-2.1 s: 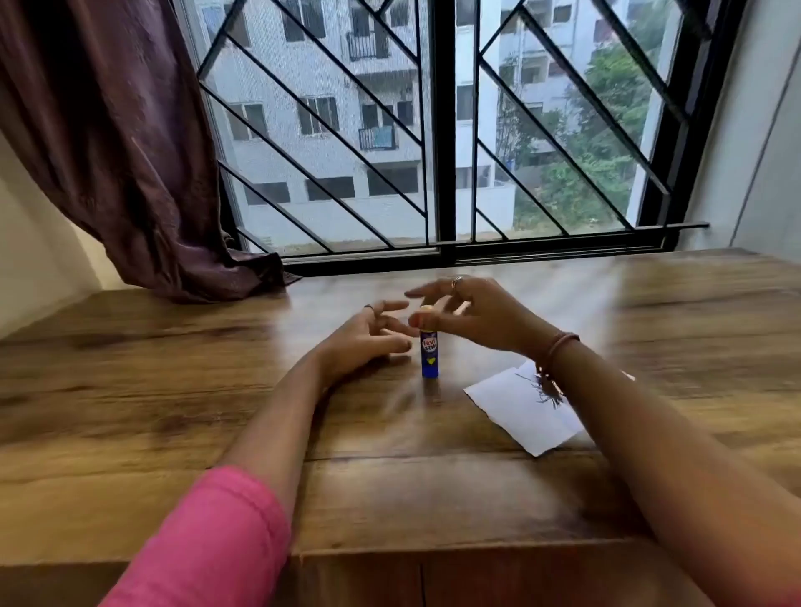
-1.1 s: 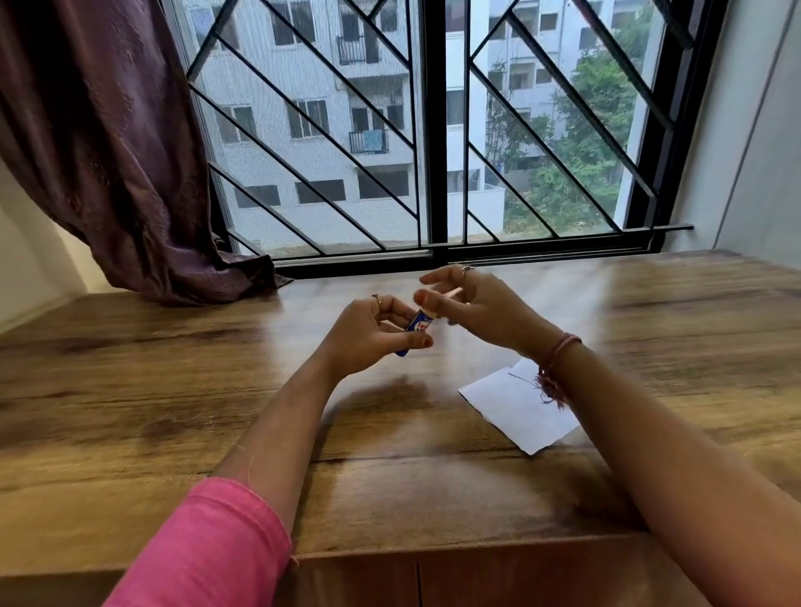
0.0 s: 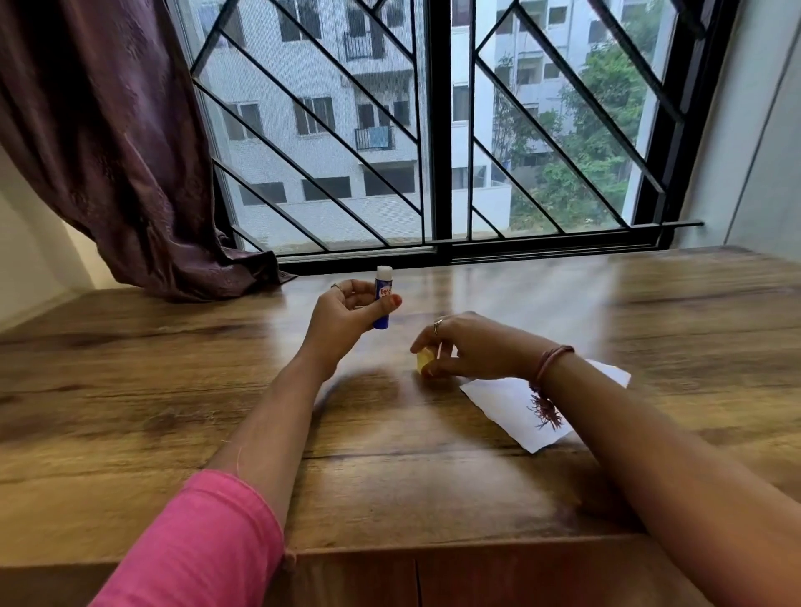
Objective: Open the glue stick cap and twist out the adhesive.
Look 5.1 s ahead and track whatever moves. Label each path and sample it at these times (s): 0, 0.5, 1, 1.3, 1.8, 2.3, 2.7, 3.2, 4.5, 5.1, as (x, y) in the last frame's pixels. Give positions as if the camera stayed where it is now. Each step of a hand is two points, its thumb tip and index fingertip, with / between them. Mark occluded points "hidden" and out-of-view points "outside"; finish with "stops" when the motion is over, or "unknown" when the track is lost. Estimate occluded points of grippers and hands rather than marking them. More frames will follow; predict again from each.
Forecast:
blue glue stick: (383, 298) (389, 288) (407, 283) (409, 281) (410, 283) (402, 283) (405, 283) (408, 284) (414, 286) (415, 290)
left hand: (396, 300)/(382, 292) (401, 287)/(392, 283) (416, 283)/(407, 284) (417, 285)/(416, 283) (422, 286)/(417, 287) (413, 283)/(407, 285) (417, 285)/(409, 287) (421, 288)/(410, 292) (428, 294)/(418, 292) (429, 297)/(419, 295)
right hand: (424, 368)/(408, 347) (423, 327)/(426, 308) (407, 313)/(422, 310) (417, 310)/(410, 321) (408, 310)/(414, 318) (414, 302)/(407, 318) (414, 308)/(406, 322) (409, 319)/(407, 327) (419, 312)/(407, 326) (417, 319)/(418, 333)

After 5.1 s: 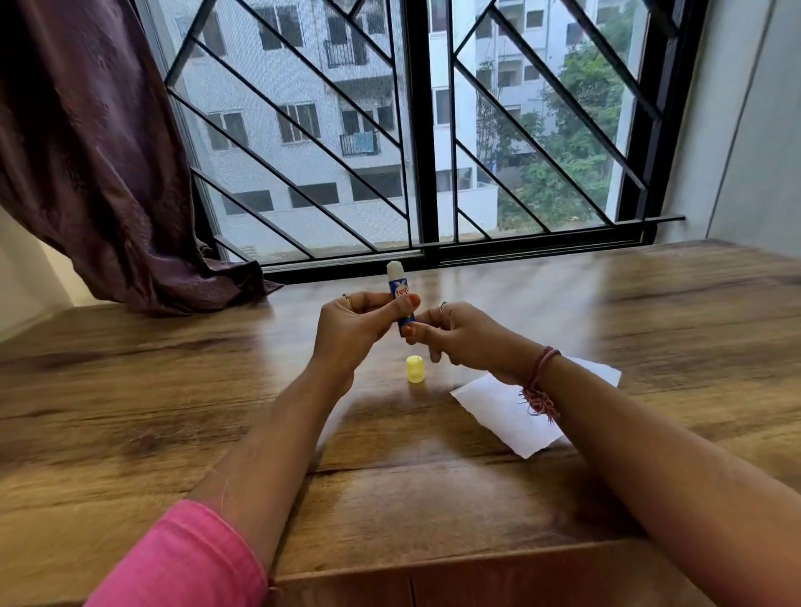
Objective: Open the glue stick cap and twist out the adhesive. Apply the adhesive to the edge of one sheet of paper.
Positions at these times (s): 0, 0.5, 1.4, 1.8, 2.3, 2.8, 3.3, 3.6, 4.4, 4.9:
blue glue stick: (400, 295) (404, 297) (406, 294) (432, 276) (545, 308) (560, 341) (538, 352) (534, 357) (530, 359) (534, 368)
white paper sheet: (513, 412) (513, 412) (513, 412) (513, 412) (513, 412) (508, 449) stops
left hand: (415, 302)/(406, 301) (418, 305)/(407, 304) (419, 303)/(408, 302) (412, 297)/(404, 298) (477, 406)/(493, 392) (478, 421)/(492, 394) (477, 433)/(494, 408) stops
right hand: (404, 325)/(406, 339) (390, 340)/(409, 335) (402, 328)/(407, 310) (432, 299)/(435, 272) (559, 315)/(531, 287) (556, 353)/(532, 339) (527, 360)/(516, 357) (522, 370)/(510, 366) (518, 372)/(508, 367) (520, 376)/(510, 370)

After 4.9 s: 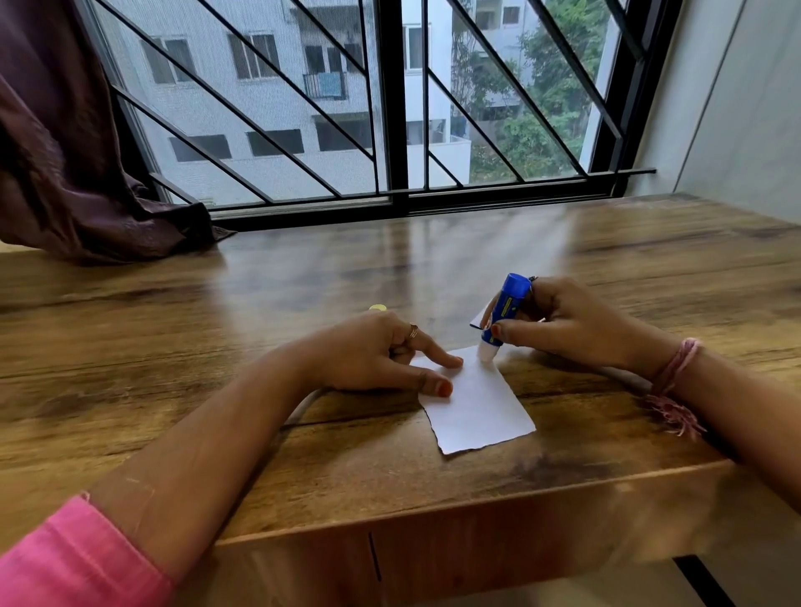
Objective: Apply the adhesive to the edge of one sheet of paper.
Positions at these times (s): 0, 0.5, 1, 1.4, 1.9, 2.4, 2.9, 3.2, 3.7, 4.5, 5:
blue glue stick: (504, 315) (506, 320) (507, 321) (512, 330) (519, 341) (522, 350) (527, 357) (529, 363) (527, 362) (549, 309) (558, 279)
white paper sheet: (473, 399) (473, 399) (473, 399) (473, 399) (473, 399) (473, 399) (473, 399) (473, 399) (473, 399) (461, 384) (469, 393)
left hand: (448, 384)/(461, 360) (448, 383)/(463, 361) (450, 383)/(463, 361) (450, 382)/(463, 361) (450, 383)/(463, 361) (452, 383)/(464, 362) (450, 385)/(462, 361) (450, 385)/(462, 361) (449, 384)/(463, 360) (453, 385)/(464, 364) (465, 374)/(440, 358)
right hand: (490, 324)/(479, 318) (493, 327)/(481, 321) (496, 332)/(484, 324) (506, 342)/(487, 337) (516, 353)/(490, 345) (519, 360)/(492, 355) (522, 368)/(501, 365) (521, 371)/(499, 368) (520, 365)/(499, 365) (538, 327)/(520, 324) (542, 285)/(529, 290)

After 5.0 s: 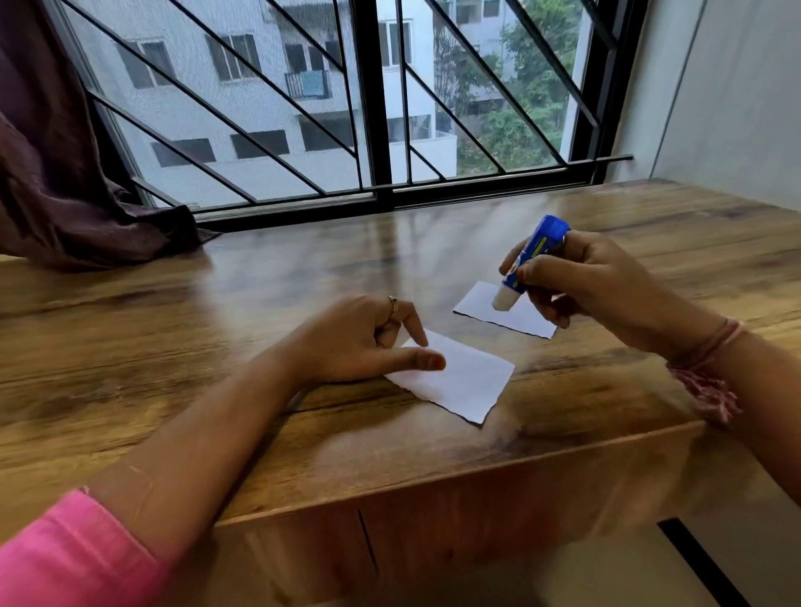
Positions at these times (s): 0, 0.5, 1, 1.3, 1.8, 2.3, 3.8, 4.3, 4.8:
blue glue stick: (531, 262) (538, 316) (533, 327) (537, 324) (530, 335) (518, 351) (584, 290) (573, 299) (562, 307)
left hand: (445, 356)/(423, 343) (437, 365)/(450, 352) (443, 370)/(454, 355) (443, 370)/(454, 353) (443, 370)/(454, 355) (443, 371)/(454, 354) (454, 371)/(435, 357) (433, 356)/(459, 361) (448, 345)/(467, 324)
right hand: (517, 268)/(504, 273) (520, 322)/(524, 335) (511, 332)/(517, 338) (514, 330)/(524, 340) (510, 345)/(509, 345) (494, 366)/(491, 355) (566, 291)/(568, 303) (551, 299)/(556, 312) (538, 306)/(519, 326)

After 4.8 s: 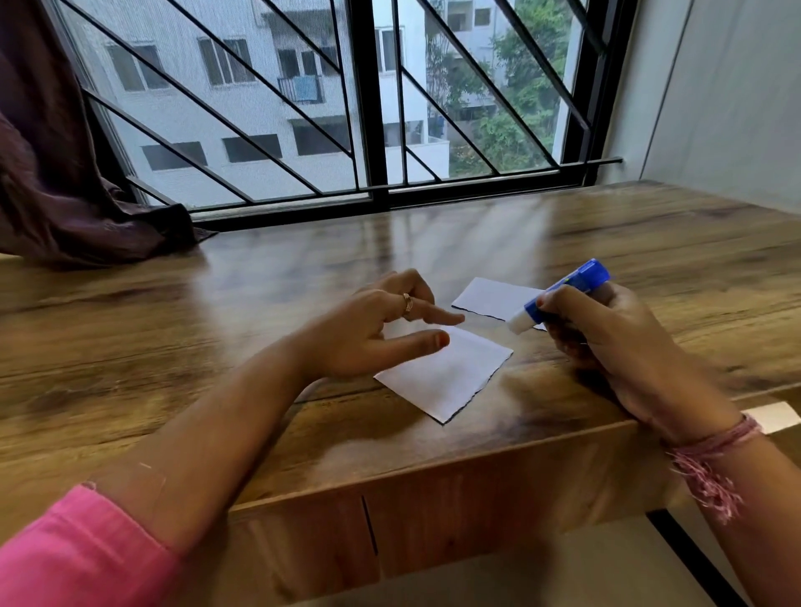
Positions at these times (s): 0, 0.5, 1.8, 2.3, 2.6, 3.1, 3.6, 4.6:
blue glue stick: (559, 297) (536, 313) (515, 333) (505, 342) (504, 343) (500, 350) (489, 361) (492, 362)
left hand: (448, 335)/(466, 316) (447, 358)/(466, 343) (450, 357)/(467, 341) (451, 357)/(467, 340) (451, 356)/(466, 339) (452, 356)/(467, 339) (453, 356)/(467, 341) (453, 360)/(466, 347)
right hand: (536, 297)/(517, 317) (513, 311)/(515, 326) (492, 336)/(503, 351) (486, 348)/(500, 364) (483, 353)/(502, 371) (486, 361)/(489, 365) (472, 374)/(467, 374) (474, 376)/(464, 379)

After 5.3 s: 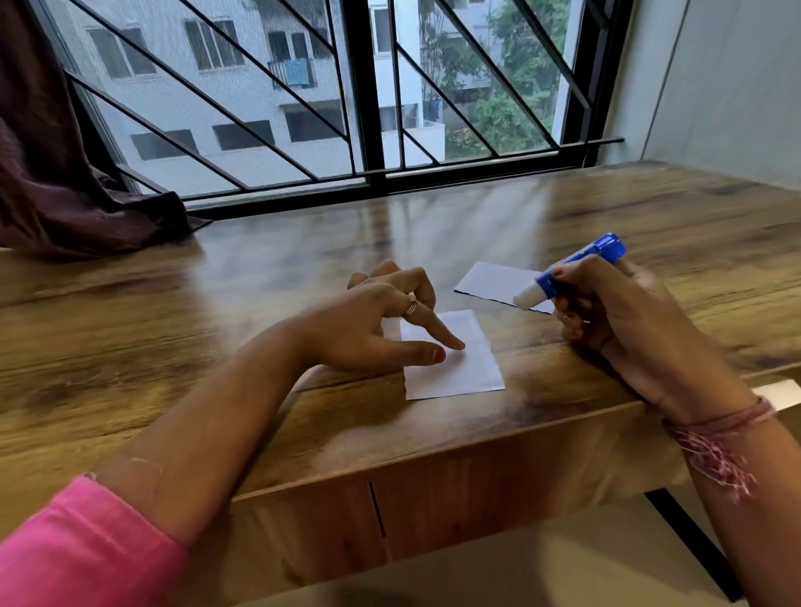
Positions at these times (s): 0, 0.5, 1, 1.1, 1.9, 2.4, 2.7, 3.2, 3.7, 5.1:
blue glue stick: (569, 270) (559, 284) (552, 291) (548, 296) (533, 313) (528, 317) (521, 328) (517, 332) (511, 337) (554, 289)
left hand: (452, 354)/(469, 340) (472, 354)/(461, 343) (478, 342)/(485, 332) (476, 348)/(482, 338) stops
right hand: (551, 270)/(553, 278) (543, 289)/(529, 282) (533, 292)/(527, 301) (521, 296)/(527, 309) (512, 322)/(513, 330) (503, 327)/(506, 334) (494, 338)/(496, 348) (493, 342)/(490, 349) (491, 348)/(487, 351) (530, 294)/(522, 300)

